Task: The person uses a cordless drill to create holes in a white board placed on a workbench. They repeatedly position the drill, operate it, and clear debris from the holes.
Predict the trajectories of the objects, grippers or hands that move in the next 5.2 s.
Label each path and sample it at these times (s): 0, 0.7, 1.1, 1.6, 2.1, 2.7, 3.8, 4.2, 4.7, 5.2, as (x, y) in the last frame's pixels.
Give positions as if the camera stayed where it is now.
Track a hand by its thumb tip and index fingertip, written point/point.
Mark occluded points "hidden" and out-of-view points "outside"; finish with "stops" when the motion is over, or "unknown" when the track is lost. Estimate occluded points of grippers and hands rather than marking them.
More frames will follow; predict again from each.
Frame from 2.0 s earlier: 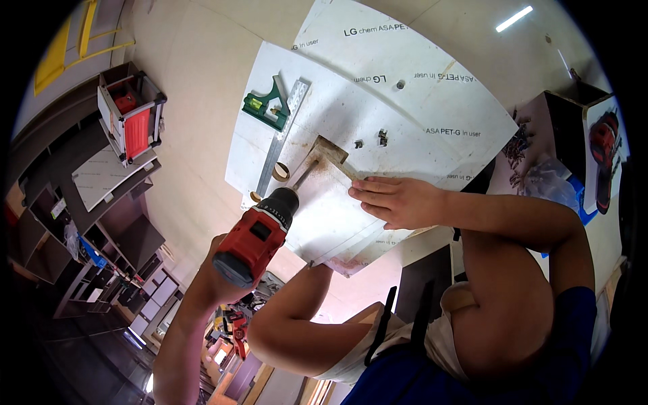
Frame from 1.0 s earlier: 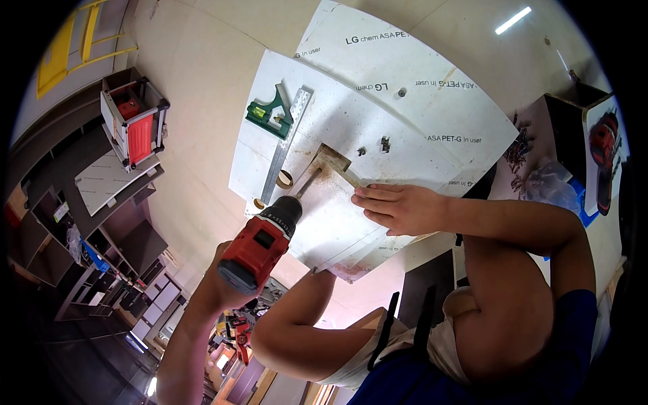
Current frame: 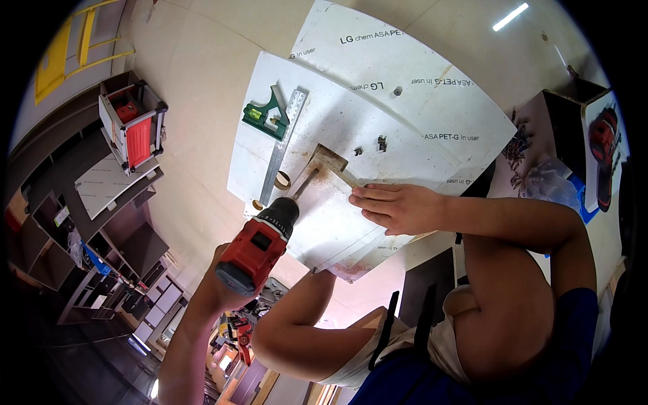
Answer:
red and black cordless drill: (255, 249) (254, 248) (255, 249) (260, 253) (251, 273) (339, 253) (381, 219) (363, 211) (353, 200) (338, 222)
small white rectangular board: (330, 220) (329, 220) (329, 220) (331, 221) (334, 220) (279, 259) (322, 230) (318, 229) (315, 232) (316, 235)
left hand: (261, 271)/(268, 255) (263, 270)/(265, 256) (263, 272)/(265, 257) (269, 276)/(269, 256) (267, 288)/(268, 277) (359, 303)/(337, 251) (367, 225)/(339, 184) (369, 223)/(336, 180) (375, 239)/(337, 181) (375, 240)/(339, 181)
right hand: (389, 232)/(365, 208) (389, 231)/(364, 209) (389, 231)/(364, 209) (388, 231)/(364, 209) (393, 233)/(369, 211) (365, 306)/(334, 250) (392, 242)/(376, 216) (382, 236)/(364, 211) (365, 236)/(355, 200) (348, 245)/(339, 215)

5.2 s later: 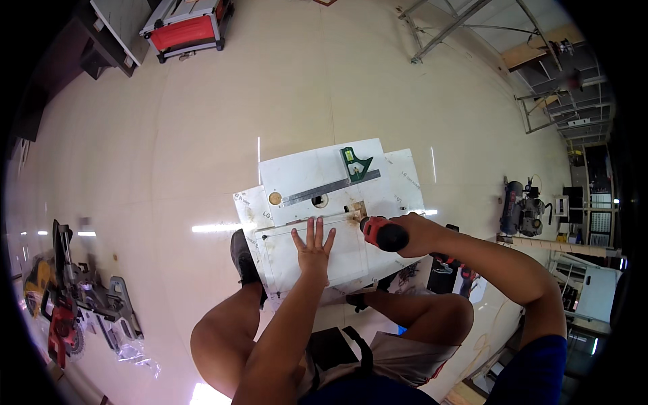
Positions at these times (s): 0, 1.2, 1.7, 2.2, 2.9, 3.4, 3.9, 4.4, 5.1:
red and black cordless drill: (393, 237) (398, 222) stops
right hand: (398, 248)/(388, 235) (402, 240)/(400, 229) stops

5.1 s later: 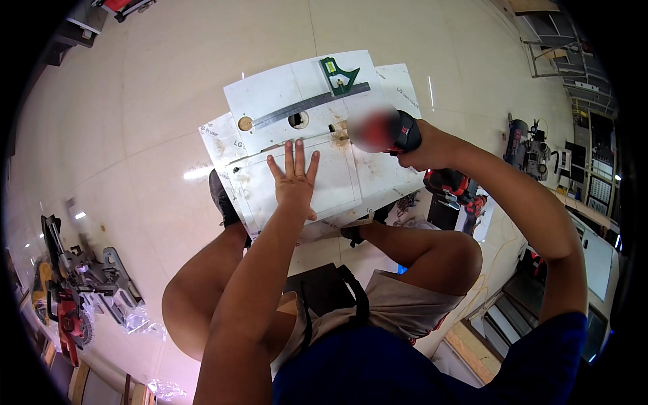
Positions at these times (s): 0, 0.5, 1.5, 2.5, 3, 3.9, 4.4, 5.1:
red and black cordless drill: (400, 138) (400, 140) (400, 140) (400, 139) (438, 122) (399, 167) (403, 155) (400, 144)
right hand: (403, 161)/(399, 147) (402, 163)/(399, 148) (402, 163)/(393, 148) (399, 165)/(395, 148) (427, 148)/(420, 134) (399, 187)/(394, 170) (399, 177)/(397, 163) (402, 165)/(399, 150)

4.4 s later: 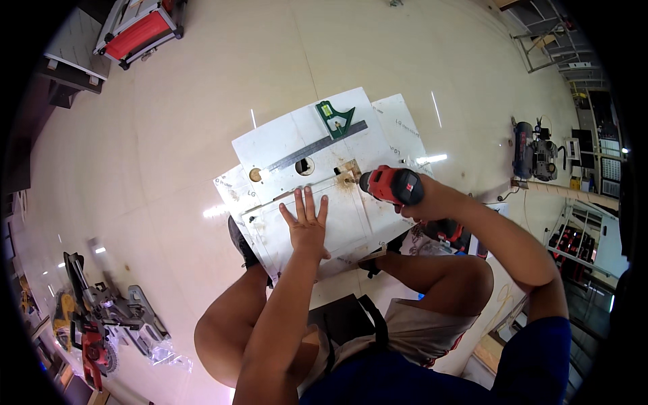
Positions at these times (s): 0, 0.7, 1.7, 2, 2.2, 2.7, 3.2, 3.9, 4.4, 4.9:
red and black cordless drill: (403, 190) (398, 180) (399, 178) (398, 177) (396, 177) (396, 177) (397, 177) (397, 177) (400, 180) (453, 165)
right hand: (400, 212)/(399, 199) (402, 201)/(398, 186) (402, 202)/(397, 184) (401, 201)/(399, 184) (400, 202)/(397, 184) (401, 200)/(396, 185) (401, 204)/(395, 184) (401, 203)/(396, 185) (403, 202)/(399, 191) (450, 181)/(454, 160)

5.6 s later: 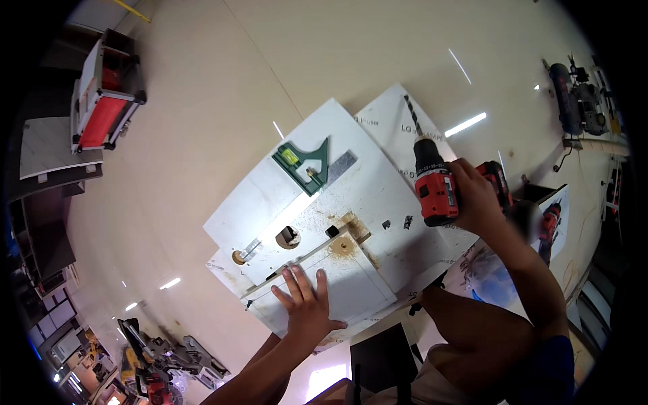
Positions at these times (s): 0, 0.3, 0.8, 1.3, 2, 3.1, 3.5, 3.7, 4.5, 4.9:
red and black cordless drill: (446, 188) (442, 192) (423, 188) (421, 193) (411, 195) (419, 198) (409, 205) (431, 215) (453, 222) (453, 222)
small white rectangular board: (322, 287) (323, 289) (317, 281) (308, 300) (300, 319) (296, 282) (285, 285) (288, 280) (325, 293) (325, 293)
left hand: (344, 326)/(316, 273) (340, 329)/(310, 279) (284, 324)/(273, 320) (275, 351)/(275, 344) (251, 359)/(201, 327) (265, 324)/(265, 319) (259, 330)/(246, 323) (246, 335)/(237, 327) (310, 304)/(294, 281) (245, 341)/(220, 320)
right hand: (438, 205)/(445, 164) (435, 208)/(442, 166) (431, 199)/(427, 167) (427, 205)/(421, 172) (412, 214)/(411, 174) (422, 217)/(413, 177) (413, 222)/(406, 195) (430, 224)/(424, 202) (502, 277)/(506, 270) (494, 289)/(492, 283)

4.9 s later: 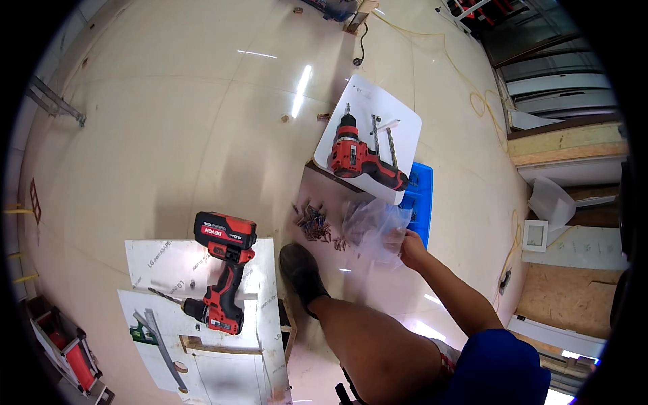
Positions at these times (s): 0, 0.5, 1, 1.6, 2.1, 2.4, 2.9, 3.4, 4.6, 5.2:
left hand: outside outside outside outside outside outside outside outside/(255, 394) (199, 360)/(197, 360) (202, 357)/(200, 360)
right hand: (392, 232)/(386, 228) (359, 224)/(356, 221) (372, 228)/(369, 223) (386, 223)/(382, 218) (356, 225)/(351, 224) (354, 230)/(350, 229) (379, 233)/(376, 230) (301, 346)/(288, 340) (259, 364)/(255, 363) (260, 364)/(254, 362)

